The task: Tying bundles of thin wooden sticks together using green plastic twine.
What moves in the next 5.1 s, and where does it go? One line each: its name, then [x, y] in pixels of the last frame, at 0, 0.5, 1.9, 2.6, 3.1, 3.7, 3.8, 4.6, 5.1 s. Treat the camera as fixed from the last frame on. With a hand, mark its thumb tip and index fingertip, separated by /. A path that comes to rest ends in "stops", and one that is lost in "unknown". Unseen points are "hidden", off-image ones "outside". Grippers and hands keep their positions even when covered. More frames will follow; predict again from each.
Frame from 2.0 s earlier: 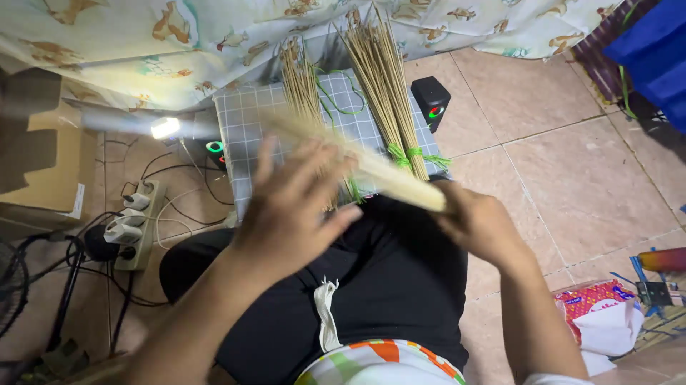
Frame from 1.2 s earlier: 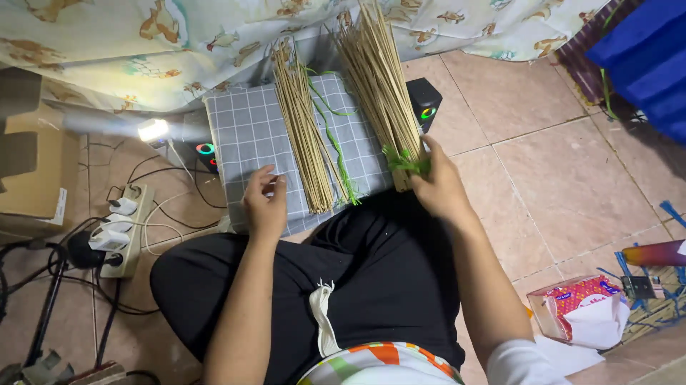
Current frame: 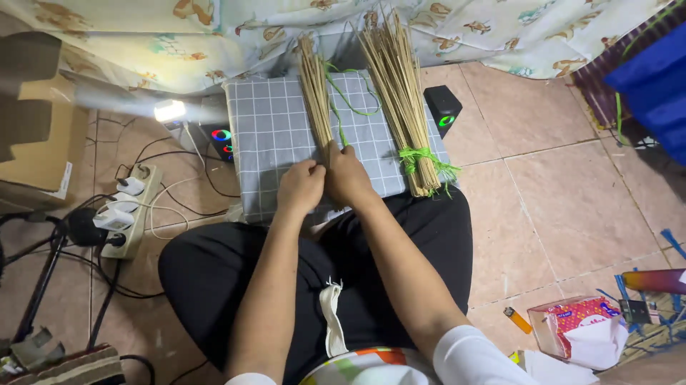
thin bundle of wooden sticks: [319, 120] [324, 122] [282, 98] [247, 105] [281, 114] [296, 107] [287, 102] [308, 100] [305, 103]
green plastic twine: [339, 110] [339, 110] [333, 122] [324, 124] [327, 145] [356, 110] [354, 110] [365, 118] [354, 121]
left hand: [322, 170]/[317, 168] [315, 168]/[307, 162] [306, 135]/[308, 137] [295, 154]/[313, 168] [315, 163]/[316, 150] [318, 151]/[316, 164] [316, 143]/[312, 163] [326, 155]/[329, 147] [316, 162]/[318, 172]
right hand: [329, 175]/[335, 149] [332, 175]/[344, 142] [342, 197]/[354, 187] [356, 212]/[349, 192] [340, 192]/[363, 171] [394, 130]/[407, 111] [387, 140]/[395, 123] [369, 172]/[353, 160] [352, 184]/[348, 167]

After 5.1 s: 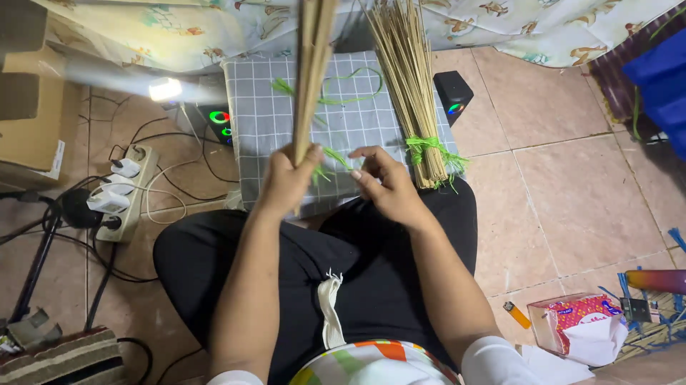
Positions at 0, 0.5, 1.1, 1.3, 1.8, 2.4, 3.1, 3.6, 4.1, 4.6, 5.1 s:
thin bundle of wooden sticks: [308, 86] [218, 80] [252, 89] [229, 93] [240, 93] [167, 138] [194, 208] [146, 153] [148, 188] [147, 163] [175, 179]
green plastic twine: [359, 107] [358, 111] [349, 114] [350, 113] [350, 112] [362, 111] [346, 121] [350, 174] [333, 166] [343, 175] [368, 199]
left hand: [318, 150]/[320, 160] [286, 129]/[300, 139] [319, 135]/[333, 170] [320, 137]/[319, 169] [354, 145]/[336, 140] [321, 172]/[315, 180] [342, 184]/[359, 144] [299, 138]/[309, 133] [299, 150]/[299, 163] [309, 146]/[313, 157] [336, 177]/[348, 169]
right hand: [355, 174]/[351, 156] [393, 153]/[386, 143] [321, 205]/[324, 195] [324, 207]/[338, 208] [330, 203]/[347, 209] [363, 201]/[361, 177] [352, 174]/[352, 169] [389, 207]/[388, 213] [343, 228]/[344, 229] [345, 217]/[339, 217] [367, 164]/[359, 171]

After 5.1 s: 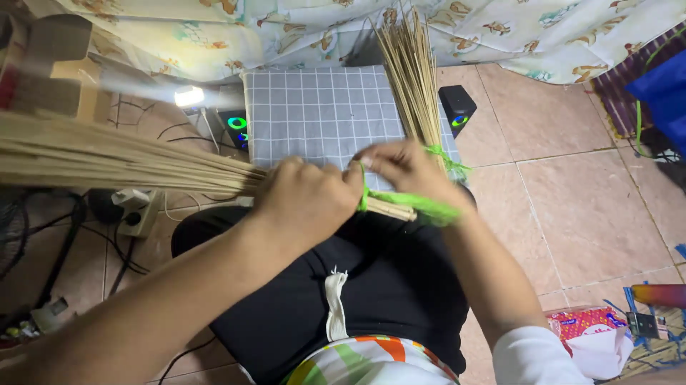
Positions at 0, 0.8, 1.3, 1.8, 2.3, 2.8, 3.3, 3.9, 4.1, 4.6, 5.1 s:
thin bundle of wooden sticks: [188, 171] [175, 186] [183, 212] [184, 212] [179, 209] [186, 217] [196, 230] [312, 260] [316, 248] [321, 241] [330, 249]
green plastic twine: [366, 196] [340, 186] [365, 211] [369, 214] [363, 199] [366, 200] [362, 228] [353, 175] [352, 164] [344, 145] [349, 154]
left hand: [335, 175]/[347, 167] [307, 168]/[304, 163] [331, 197]/[332, 200] [337, 201]/[338, 202] [332, 182]/[328, 188] [333, 187]/[331, 194] [358, 247]/[337, 223] [342, 140]/[357, 205] [345, 129]/[373, 174] [341, 130]/[344, 137] [340, 137]/[347, 139]
right hand: [364, 163]/[357, 169] [348, 227]/[356, 234] [363, 179]/[365, 188] [368, 166]/[364, 175] [357, 167]/[354, 178] [359, 177]/[357, 186] [363, 188]/[372, 198] [374, 185]/[380, 200] [383, 170]/[389, 189] [366, 157]/[366, 173] [378, 146]/[370, 157]

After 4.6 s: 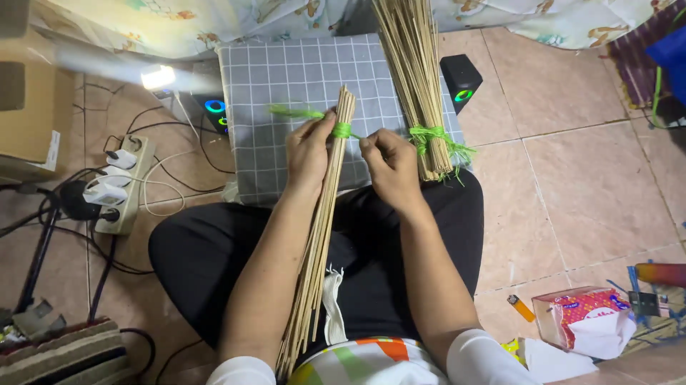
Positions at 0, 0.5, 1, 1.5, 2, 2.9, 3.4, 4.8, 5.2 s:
thin bundle of wooden sticks: [319, 235] [329, 246] stops
green plastic twine: [341, 129] [347, 140] [352, 155] [366, 157] [370, 142] [375, 123] [363, 131] [362, 133] [356, 123]
left hand: [338, 112]/[341, 119] [337, 122]/[345, 123] [356, 143]/[363, 138] [365, 121]/[357, 120] [353, 120]/[353, 142] [367, 138]/[370, 131] [356, 141]/[358, 132] [355, 139]/[365, 142] [352, 134]/[358, 136]
right hand: [366, 143]/[366, 161] [379, 130]/[370, 143] [340, 152]/[343, 127] [358, 143]/[350, 150] [359, 139]/[353, 136] [360, 117]/[353, 122] [359, 120]/[358, 142] [373, 137]/[384, 126] [360, 136]/[361, 127]

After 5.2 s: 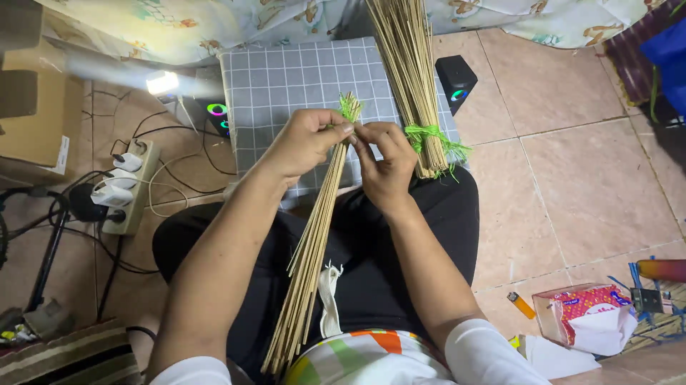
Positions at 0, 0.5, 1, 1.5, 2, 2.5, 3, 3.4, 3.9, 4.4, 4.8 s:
thin bundle of wooden sticks: [316, 235] [316, 235] [316, 235] [316, 235] [316, 235] [334, 236] [443, 101] [390, 89] [373, 88] stops
green plastic twine: [349, 120] [356, 130] [360, 126] [355, 136] [354, 142] [361, 142] [464, 194] [414, 135] [403, 138] [390, 141] [390, 141]
left hand: [346, 131]/[352, 133] [355, 126]/[358, 130] [354, 123]/[357, 128] [352, 127]/[355, 129] [327, 126]/[325, 108] [331, 145]/[335, 119] [230, 141]/[236, 122] [241, 144]/[241, 127] [253, 140]/[256, 134] [319, 141]/[334, 108] [334, 149]/[319, 109]
right hand: [353, 132]/[354, 123] [357, 140]/[361, 149] [363, 135]/[354, 136] [373, 149]/[366, 139] [390, 156]/[386, 156] [371, 152]/[369, 150] [467, 203]/[476, 184] [398, 151]/[389, 139] [358, 155]/[356, 134] [337, 158]/[330, 115] [348, 182]/[331, 130]

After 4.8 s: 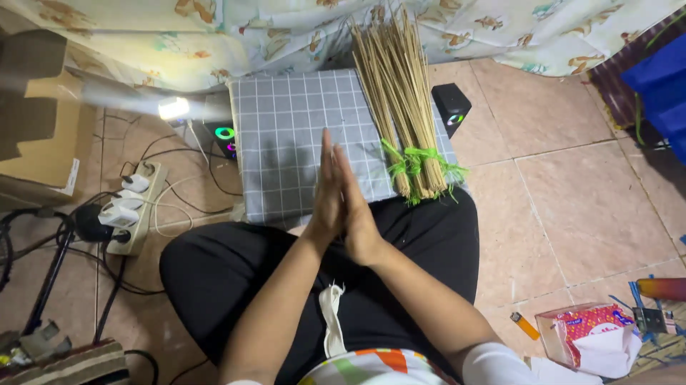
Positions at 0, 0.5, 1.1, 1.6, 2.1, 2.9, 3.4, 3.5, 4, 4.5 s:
thick bundle of wooden sticks: [412, 105] [404, 94] [353, 131] [262, 120] [260, 128] [258, 131] [259, 136] [257, 136] [228, 137] [181, 144]
green plastic twine: [423, 156] [416, 193] [409, 225] [324, 197] [318, 205] [315, 203] [330, 211] [331, 211] [313, 205] [311, 193]
left hand: [340, 169]/[325, 132] [294, 148]/[298, 132] [350, 178]/[356, 156] [300, 147]/[300, 130] [309, 152]/[309, 138] [307, 146]/[305, 144] [308, 152]/[311, 140] [309, 153]/[311, 137] [284, 138]/[288, 152] [242, 133]/[242, 131]
right hand: [355, 202]/[338, 152] [407, 129]/[434, 104] [407, 226]/[403, 188] [335, 205]/[334, 164] [339, 209]/[336, 194] [327, 214]/[322, 212] [388, 180]/[360, 187] [411, 174]/[351, 179] [363, 190]/[353, 171] [360, 225]/[364, 232]

